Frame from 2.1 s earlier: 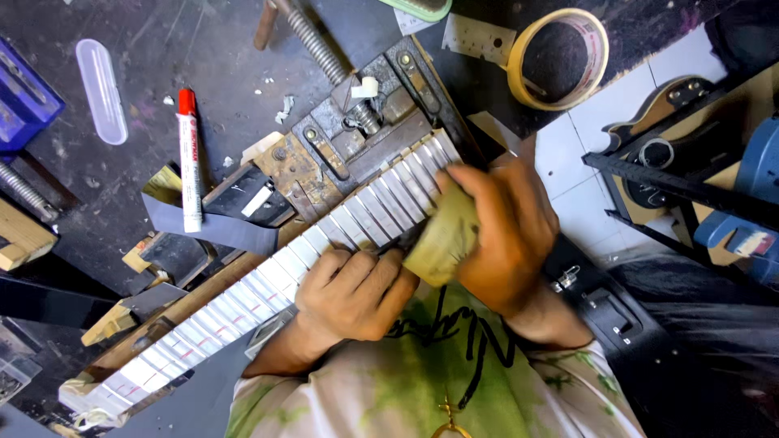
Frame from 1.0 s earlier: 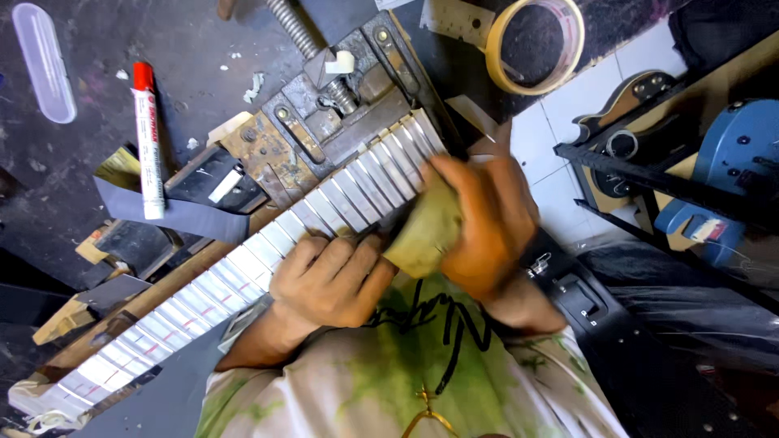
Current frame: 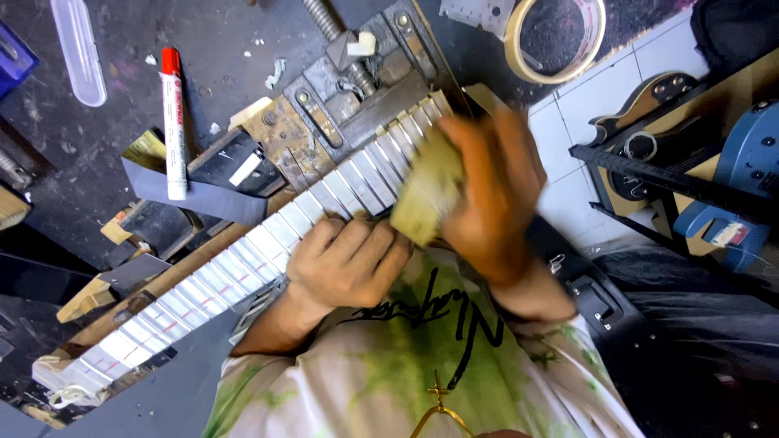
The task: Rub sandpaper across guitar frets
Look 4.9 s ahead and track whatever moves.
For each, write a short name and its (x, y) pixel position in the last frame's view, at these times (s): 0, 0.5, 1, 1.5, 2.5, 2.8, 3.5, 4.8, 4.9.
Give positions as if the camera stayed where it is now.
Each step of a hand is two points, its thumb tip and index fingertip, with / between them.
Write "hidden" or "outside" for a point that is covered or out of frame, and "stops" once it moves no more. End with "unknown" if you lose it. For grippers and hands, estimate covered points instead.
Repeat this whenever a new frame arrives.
yellow-backed sandpaper strip: (428, 191) (429, 193) (433, 195) (411, 172) (413, 164) (480, 241) (468, 232) (453, 329) (451, 329)
left hand: (404, 225)/(393, 243) (402, 225)/(395, 242) (404, 225)/(398, 237) (407, 227)/(395, 243) (410, 225)/(399, 238) (405, 228)/(401, 233) (402, 222)/(403, 233) (419, 304)/(427, 275) (412, 309)/(422, 289)
right hand: (434, 137)/(437, 130) (434, 146)/(442, 133) (435, 149)/(442, 132) (433, 133)/(428, 104) (441, 138)/(430, 100) (474, 194)/(486, 185) (454, 169)/(466, 166) (427, 289)/(427, 291) (426, 294)/(427, 297)

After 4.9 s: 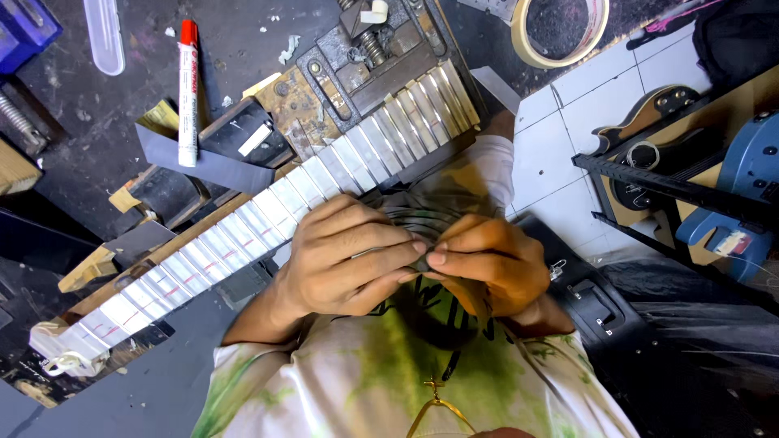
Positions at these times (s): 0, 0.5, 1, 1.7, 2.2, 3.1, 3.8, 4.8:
yellow-backed sandpaper strip: (453, 296) (440, 305) (445, 299) (418, 243) (428, 260) (436, 272) (439, 266) (451, 272)
left hand: (415, 270)/(426, 254) (409, 273)/(413, 269) (404, 259)/(408, 253) (408, 235)/(421, 233) (417, 265)/(420, 274) (437, 264)/(435, 254) (443, 237)/(441, 234) (449, 239)/(442, 215)
right hand: (429, 265)/(430, 265) (431, 280)/(418, 282) (429, 244)/(407, 266) (438, 255)/(419, 244) (433, 270)/(440, 255) (449, 264)/(450, 250) (463, 228)/(459, 221) (491, 267)/(463, 236)

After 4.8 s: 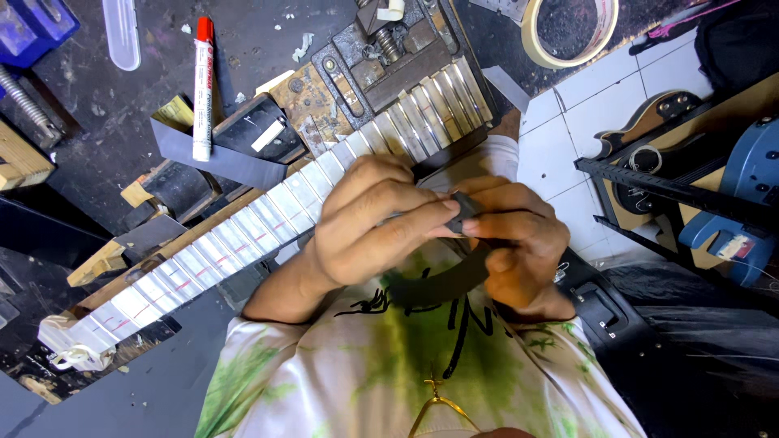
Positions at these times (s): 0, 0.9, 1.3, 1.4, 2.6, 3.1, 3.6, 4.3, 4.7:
yellow-backed sandpaper strip: (460, 262) (459, 272) (461, 301) (460, 294) (469, 211) (446, 186) (448, 182) (455, 188) (442, 166)
left hand: (460, 228)/(453, 203) (437, 248)/(445, 236) (459, 265)/(456, 252) (453, 266)/(455, 254) (417, 175)/(396, 184) (419, 176)/(391, 182) (418, 172)/(389, 179) (422, 160)/(390, 167) (414, 164)/(387, 159)
right hand: (500, 258)/(471, 228) (427, 252)/(446, 228) (476, 249)/(444, 251) (487, 248)/(458, 245) (456, 151)/(466, 143) (450, 124)/(454, 120) (442, 132)/(457, 117) (463, 136)/(468, 127) (435, 114)/(447, 97)

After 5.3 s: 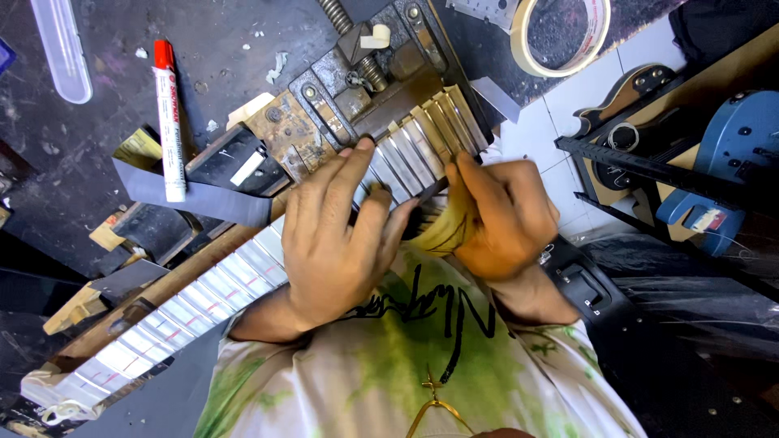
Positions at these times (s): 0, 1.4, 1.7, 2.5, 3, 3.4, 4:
yellow-backed sandpaper strip: (448, 219) (429, 200) (427, 200) (444, 222) (450, 224) (470, 235) (417, 178)
left hand: (415, 201)/(378, 196) (395, 205)/(375, 200) (396, 204)/(376, 201) (418, 197)/(378, 199) (417, 198)/(380, 196) (418, 199)/(379, 199) (378, 202)/(374, 208)
right hand: (457, 166)/(462, 157) (427, 135)/(435, 126) (423, 140)/(435, 125) (451, 162)/(459, 153) (448, 169)/(457, 148) (454, 178)/(469, 170) (414, 108)/(424, 106)

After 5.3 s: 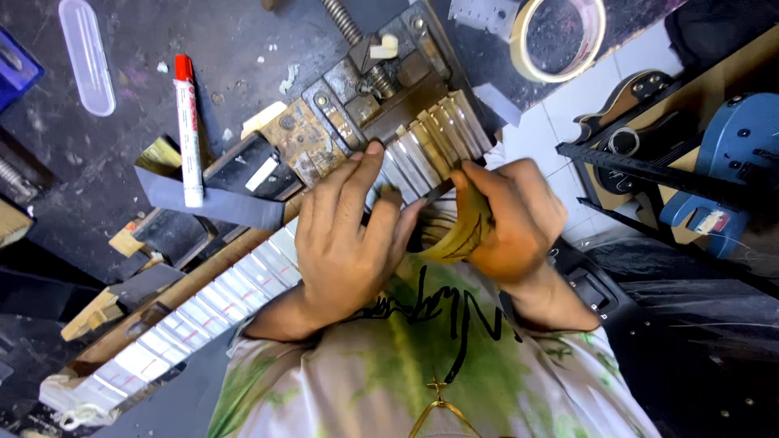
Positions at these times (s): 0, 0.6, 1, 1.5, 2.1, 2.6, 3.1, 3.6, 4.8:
yellow-backed sandpaper strip: (463, 223) (448, 216) (461, 231) (454, 222) (464, 225) (459, 227) (461, 229) (469, 235) (463, 223)
right hand: (462, 175)/(465, 164) (451, 159)/(454, 149) (461, 189)/(465, 169) (440, 185)/(452, 164) (466, 174)/(463, 165) (463, 174)/(463, 164) (461, 180)/(465, 167) (464, 192)/(472, 174) (459, 175)/(473, 171)

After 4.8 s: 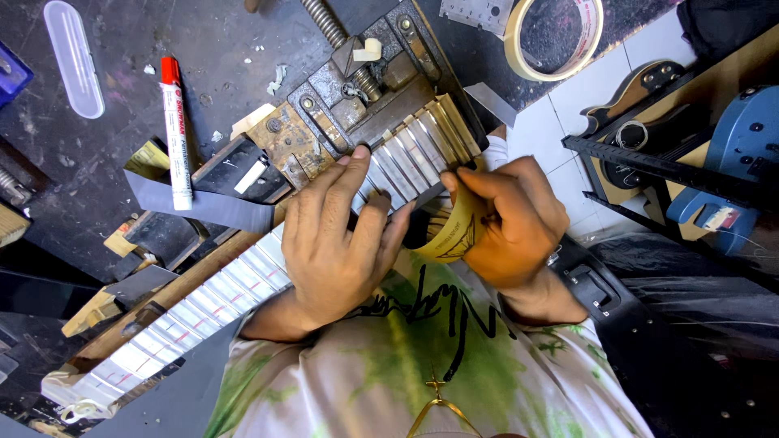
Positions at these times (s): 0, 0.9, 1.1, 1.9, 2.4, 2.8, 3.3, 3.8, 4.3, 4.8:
yellow-backed sandpaper strip: (453, 226) (445, 217) (431, 205) (450, 223) (445, 224) (421, 199) (434, 203) (440, 212) (451, 229) (445, 218)
left hand: (412, 202)/(378, 202) (411, 197)/(376, 198) (397, 209)/(375, 204) (411, 203)/(376, 203) (411, 206)/(373, 205) (381, 206)/(366, 215) (405, 209)/(360, 229) (414, 203)/(361, 225) stops
right hand: (448, 177)/(463, 173) (429, 171)/(444, 146) (419, 146)/(432, 131) (442, 171)/(449, 159) (446, 171)/(453, 162) (424, 161)/(432, 146) (414, 157)/(437, 143) (431, 157)/(444, 149) (450, 170)/(458, 162) (448, 160)/(448, 152)

